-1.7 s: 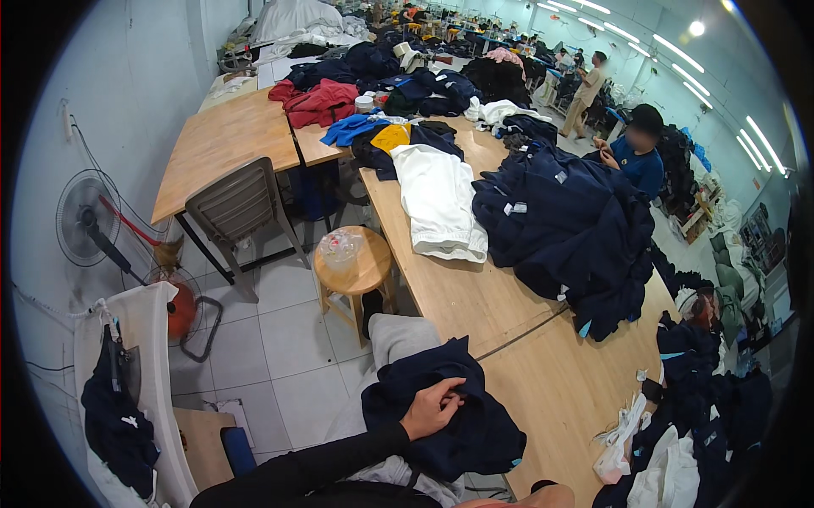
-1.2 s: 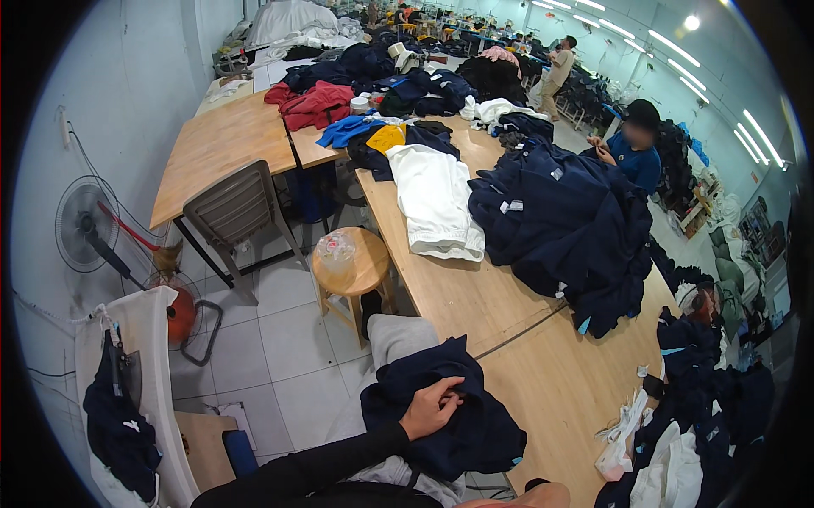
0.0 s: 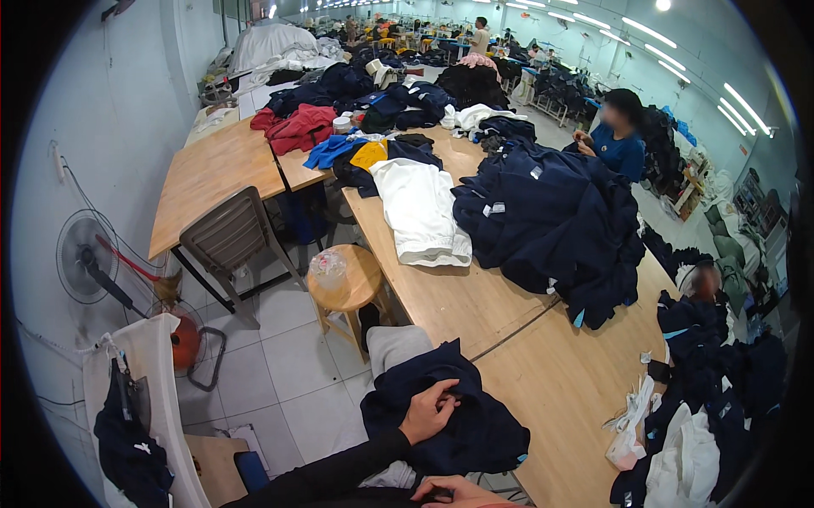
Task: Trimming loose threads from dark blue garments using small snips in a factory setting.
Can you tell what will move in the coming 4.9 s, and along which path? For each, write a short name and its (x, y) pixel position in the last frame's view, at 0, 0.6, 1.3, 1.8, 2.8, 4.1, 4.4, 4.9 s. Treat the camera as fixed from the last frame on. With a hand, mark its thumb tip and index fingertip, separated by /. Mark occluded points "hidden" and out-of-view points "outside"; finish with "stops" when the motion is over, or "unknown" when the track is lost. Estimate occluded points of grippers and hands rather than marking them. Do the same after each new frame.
small black thread snips: (436, 495) (437, 482) (444, 477) (488, 442) (463, 386) (471, 392) (460, 395) (469, 388)
left hand: (454, 399)/(458, 383) (458, 398)/(461, 382) (462, 397)/(467, 381) (460, 400)/(463, 383) (452, 405)/(445, 399) (456, 403)/(460, 385) stops
right hand: outside/(421, 501) (420, 479)/(427, 482) (426, 475)/(435, 479) (462, 440)/(463, 459) (438, 367)/(441, 395) (462, 376)/(463, 393) (451, 379)/(457, 395) (459, 375)/(462, 395)

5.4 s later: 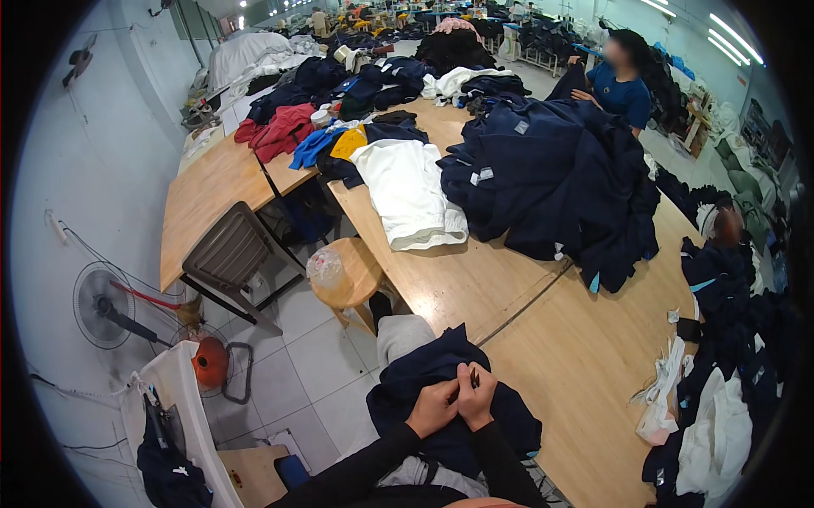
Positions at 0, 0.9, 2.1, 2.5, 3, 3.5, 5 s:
dark blue garment: (450, 399) (450, 399) (450, 401) (452, 410) (464, 440) (396, 367) (447, 402)
small black thread snips: (474, 377) (473, 377) (470, 375) (496, 361) hidden hidden (473, 372)
left hand: (463, 398)/(464, 385) (464, 398)/(462, 387) (463, 396)/(464, 388) (438, 348)/(446, 343) (141, 300)/(232, 503) (158, 357)/outside (407, 389)/(401, 373)
right hand: (464, 363)/(471, 384) (462, 365)/(468, 382) (458, 363)/(467, 382) (485, 352)/(481, 368) (464, 360)/(471, 366) (450, 356)/(460, 365) (463, 360)/(475, 376)

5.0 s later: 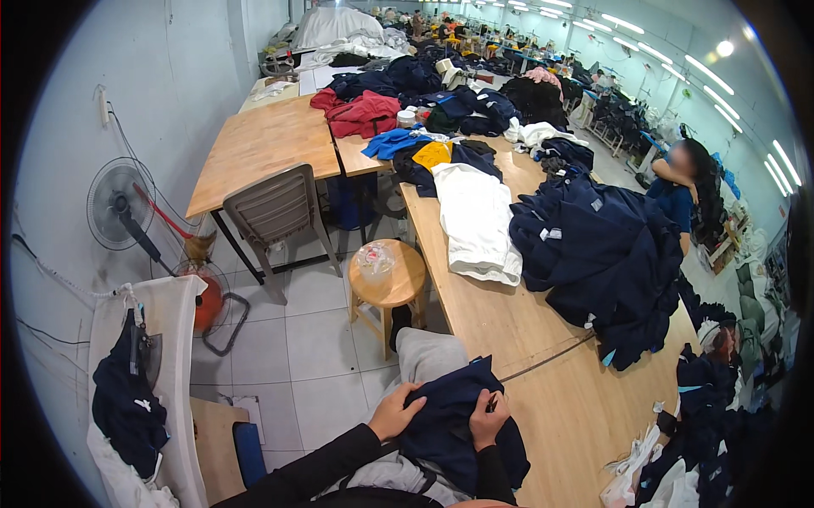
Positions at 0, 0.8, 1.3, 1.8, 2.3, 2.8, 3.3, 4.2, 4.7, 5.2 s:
dark blue garment: (458, 423) (455, 418) (456, 417) (459, 416) (458, 418) (458, 419) (457, 418) (457, 419) (456, 420) (517, 423)
small black thread snips: (491, 403) (496, 391) (499, 391) (502, 394) (499, 396) (496, 398) (495, 398) (510, 402) (515, 427) hidden
left hand: (425, 401)/(422, 385) (200, 417)/(176, 401) (222, 436)/(174, 414) (225, 432)/(175, 411) (224, 428)/(176, 413) (222, 432)/(172, 415) (222, 433)/(172, 412) (216, 426)/(175, 412) (397, 411)/(399, 396) (470, 400)/(465, 386)
right hand: (487, 390)/(490, 407) (490, 382)/(491, 396) (491, 382)/(492, 394) (493, 385)/(494, 399) (492, 387)/(495, 404) (490, 387)/(494, 405) (489, 387)/(494, 405) (504, 388)/(496, 404) (497, 428)/(506, 427) (607, 418)/(612, 416)

